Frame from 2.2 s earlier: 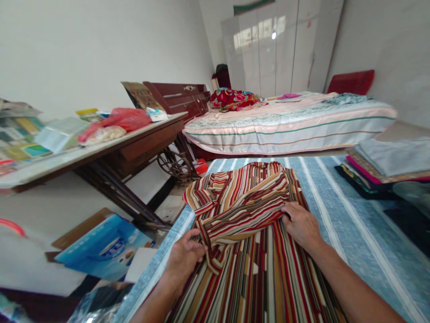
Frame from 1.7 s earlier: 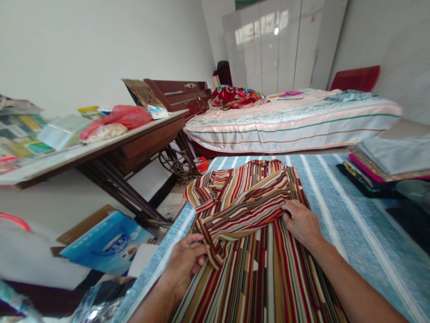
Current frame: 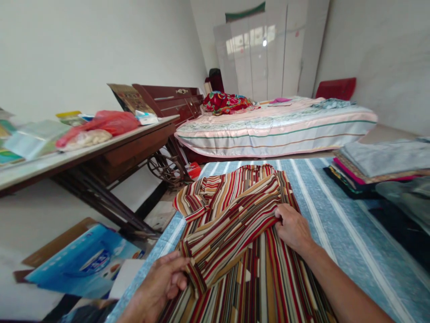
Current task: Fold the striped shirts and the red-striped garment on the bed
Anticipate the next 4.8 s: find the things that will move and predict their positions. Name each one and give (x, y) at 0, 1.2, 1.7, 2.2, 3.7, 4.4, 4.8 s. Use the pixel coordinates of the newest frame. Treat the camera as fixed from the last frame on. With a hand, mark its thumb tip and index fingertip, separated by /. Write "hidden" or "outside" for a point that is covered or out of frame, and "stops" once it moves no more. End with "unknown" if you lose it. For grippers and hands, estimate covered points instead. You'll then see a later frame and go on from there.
left hand: (193, 257)/(183, 261) (216, 279)/(221, 276) (194, 250)/(197, 241) (188, 240)/(188, 243) (275, 204)/(275, 196) (280, 226)/(278, 208) (282, 228)/(277, 206)
right hand: (283, 222)/(278, 220) (279, 222)/(269, 217) (247, 253)/(249, 259) (247, 254)/(249, 258) (278, 212)/(283, 218) (284, 219)/(286, 225) (282, 211)/(276, 211)

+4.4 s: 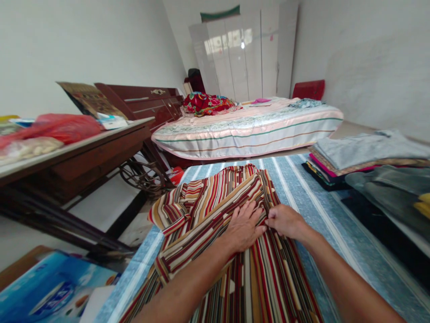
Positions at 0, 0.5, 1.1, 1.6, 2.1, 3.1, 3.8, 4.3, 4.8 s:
red and tan striped long-sleeved shirt: (220, 242) (219, 242) (220, 248) (219, 248) (220, 243) (219, 250) (220, 282) (215, 287) (218, 305)
left hand: (265, 229)/(262, 211) (266, 232)/(260, 208) (189, 239)/(186, 240) (179, 243)/(171, 247) (229, 272)/(224, 282) outside/(261, 315) outside/(248, 306) outside/(240, 287) (209, 260)/(217, 239)
right hand: (268, 222)/(271, 228) (265, 214)/(260, 214) (253, 222)/(251, 208) (250, 228)/(252, 209) (250, 229)/(251, 208) (260, 213)/(257, 196) outside/(262, 316) (276, 286)/(266, 289) (260, 254)/(263, 263)

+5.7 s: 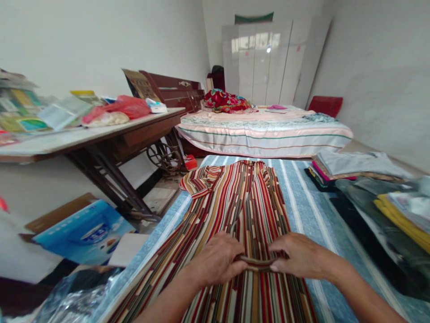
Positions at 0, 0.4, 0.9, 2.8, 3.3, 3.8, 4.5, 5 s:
red and tan striped long-sleeved shirt: (234, 224) (232, 219) (229, 217) (233, 216) (247, 223) (251, 226) (245, 222) (250, 223)
left hand: (242, 255)/(243, 254) (263, 236)/(253, 218) (269, 243)/(255, 220) unknown
right hand: (276, 259)/(281, 264) (250, 197)/(249, 189) (246, 198)/(255, 188) (226, 132)/(224, 133) (289, 147)/(284, 151) (294, 148)/(293, 149) unknown

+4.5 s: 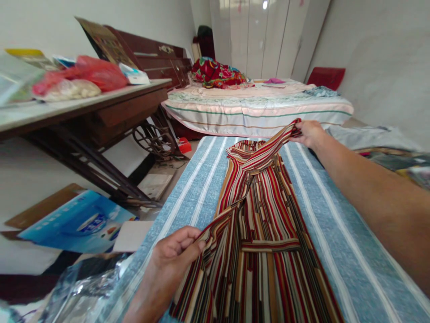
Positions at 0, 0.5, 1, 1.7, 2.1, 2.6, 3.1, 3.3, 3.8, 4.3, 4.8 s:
red and tan striped long-sleeved shirt: (258, 206) (259, 206) (264, 209) (266, 222) (263, 224) (267, 226) (266, 223) (266, 223) (268, 230) (267, 226) (265, 223)
left hand: (207, 240)/(204, 244) (238, 283)/(238, 287) outside outside outside outside outside outside/(223, 318) outside outside unknown

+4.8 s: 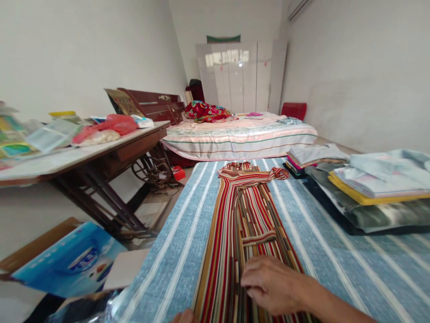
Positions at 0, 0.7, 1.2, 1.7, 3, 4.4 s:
red and tan striped long-sleeved shirt: (247, 219) (247, 213) (246, 209) (250, 215) stops
right hand: (254, 286)/(256, 296) (260, 213)/(261, 219) (247, 206)/(244, 208) (270, 242)/(267, 246) (256, 239)/(255, 244) (265, 277)/(269, 275)

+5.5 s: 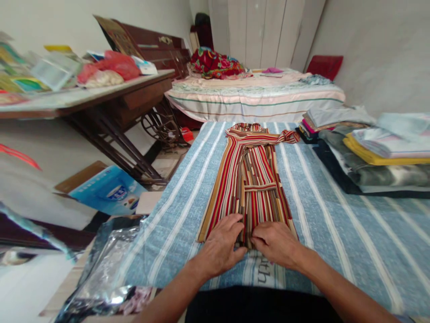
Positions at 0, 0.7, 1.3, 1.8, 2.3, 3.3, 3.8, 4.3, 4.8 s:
red and tan striped long-sleeved shirt: (250, 174) (248, 174) (246, 172) (244, 173) (243, 176) (249, 170) (246, 169) (244, 169) (246, 163)
left hand: (241, 248)/(246, 232) (239, 242)/(244, 245) (238, 243)/(243, 246) (232, 240)/(237, 245) (232, 216)/(233, 208) (234, 219)/(238, 200) (231, 217)/(238, 204) unknown
right hand: (254, 238)/(257, 247) (251, 221)/(253, 230) (244, 176)/(245, 179) (236, 172)/(240, 177) (237, 170)/(241, 177) (250, 177)/(247, 174) (232, 169)/(230, 159) (229, 171)/(231, 161) (236, 171)/(232, 164)

